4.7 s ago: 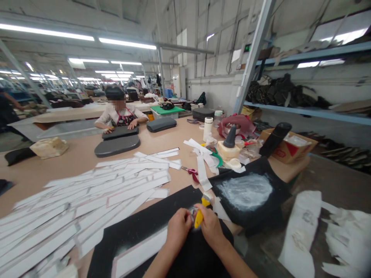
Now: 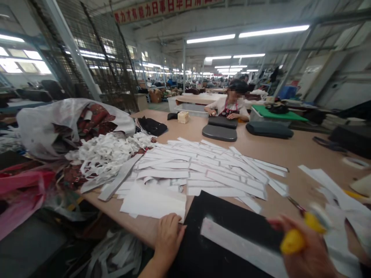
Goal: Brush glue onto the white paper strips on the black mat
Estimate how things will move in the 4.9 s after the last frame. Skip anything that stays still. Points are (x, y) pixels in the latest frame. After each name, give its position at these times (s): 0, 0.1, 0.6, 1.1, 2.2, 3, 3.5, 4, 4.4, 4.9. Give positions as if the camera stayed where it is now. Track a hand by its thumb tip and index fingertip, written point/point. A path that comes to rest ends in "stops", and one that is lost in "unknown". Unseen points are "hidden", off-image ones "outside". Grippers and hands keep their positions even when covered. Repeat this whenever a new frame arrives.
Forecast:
yellow-handled glue brush: (304, 231) (242, 220) (191, 217) (194, 216) (200, 215) (219, 219) (193, 231) (197, 236) (202, 236) (233, 244)
left hand: (181, 224)/(182, 223) (179, 222)/(181, 222) (174, 220)/(178, 221) (175, 220)/(178, 218) (191, 244)/(198, 232) (197, 264)/(202, 256) (190, 253)/(201, 249) unknown
right hand: (265, 228)/(260, 217) (238, 225)/(232, 217) (189, 223)/(183, 221) (192, 223)/(185, 219) (187, 226)/(190, 212) (208, 229)/(203, 219) (182, 243)/(185, 234) (193, 254)/(185, 248) (195, 249)/(189, 239) (210, 256)/(204, 247)

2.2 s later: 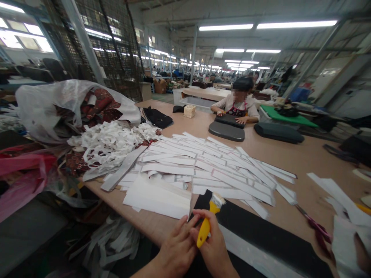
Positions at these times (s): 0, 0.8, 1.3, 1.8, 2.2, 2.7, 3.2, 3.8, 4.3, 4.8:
yellow-handled glue brush: (209, 218) (234, 227) (204, 237) (209, 242) (214, 243) (248, 255) (206, 245) (189, 222) (188, 221) (295, 265)
white paper strip: hidden hidden hidden hidden hidden hidden hidden (160, 206) (42, 178) (263, 250)
left hand: (198, 246)/(206, 235) (204, 268)/(209, 260) (195, 255)/(206, 250) unknown
right hand: (195, 228)/(198, 214) (220, 235)/(215, 223) (192, 248)/(196, 238) (204, 261)/(196, 254) (207, 256)/(201, 245) (221, 264)/(216, 255) (196, 261)/(191, 265) (191, 225)/(183, 221) (192, 226)/(185, 224) (271, 266)/(273, 249)

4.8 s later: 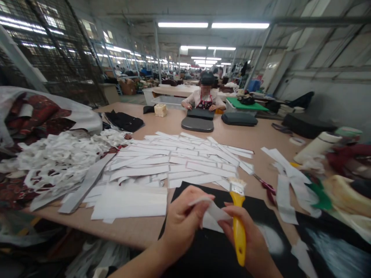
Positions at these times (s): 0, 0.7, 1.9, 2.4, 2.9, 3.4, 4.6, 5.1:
yellow-handled glue brush: (238, 218) (271, 219) (275, 224) (270, 225) (236, 220) (280, 245) (220, 203) (291, 226)
white paper strip: (212, 214) (224, 225) (223, 224) stops
left hand: (204, 202)/(209, 198) (191, 211)/(188, 214) (188, 212)/(186, 217) (188, 211)/(185, 216) (199, 231)/(206, 226) (198, 233)/(205, 226) (213, 241)/(215, 231) (207, 234)/(216, 229)
right hand: (224, 224)/(225, 212) (259, 227)/(257, 218) (265, 231)/(261, 220) (269, 236)/(257, 219) (233, 218)/(228, 213) (289, 239)/(283, 239) (220, 198)/(223, 202) (279, 223)/(277, 225)

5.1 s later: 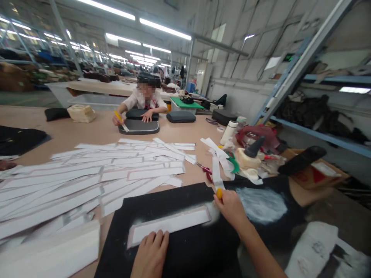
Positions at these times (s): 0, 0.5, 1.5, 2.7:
yellow-handled glue brush: (219, 196) (215, 201) (219, 209) (225, 212)
left hand: (159, 244)/(168, 233) (195, 225)/(197, 225) (191, 217)/(194, 220) (204, 211)/(203, 215)
right hand: (212, 198)/(212, 200) (214, 197)/(212, 198) (217, 212)/(211, 204) (223, 217)/(218, 207)

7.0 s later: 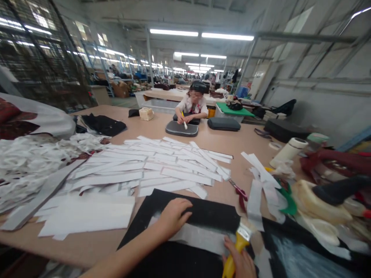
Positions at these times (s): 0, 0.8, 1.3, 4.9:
left hand: (191, 216)/(195, 209) (175, 239)/(181, 232) (152, 234)/(159, 230) (132, 234)/(136, 230)

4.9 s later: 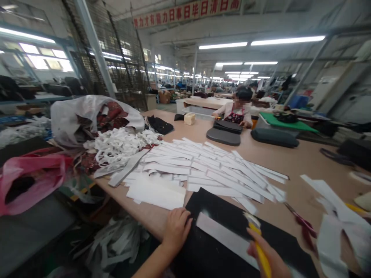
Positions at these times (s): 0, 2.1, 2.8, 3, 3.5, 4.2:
yellow-handled glue brush: hidden hidden (313, 273) (305, 268) (300, 264) (301, 268)
white paper strip: (157, 198) (266, 242) (247, 242) (243, 241) (240, 240) (237, 240)
left hand: (189, 219)/(191, 216) (245, 260)/(265, 261) (208, 217)/(204, 220) (204, 218)/(202, 222) (201, 220)/(200, 224) (200, 220)/(198, 224)

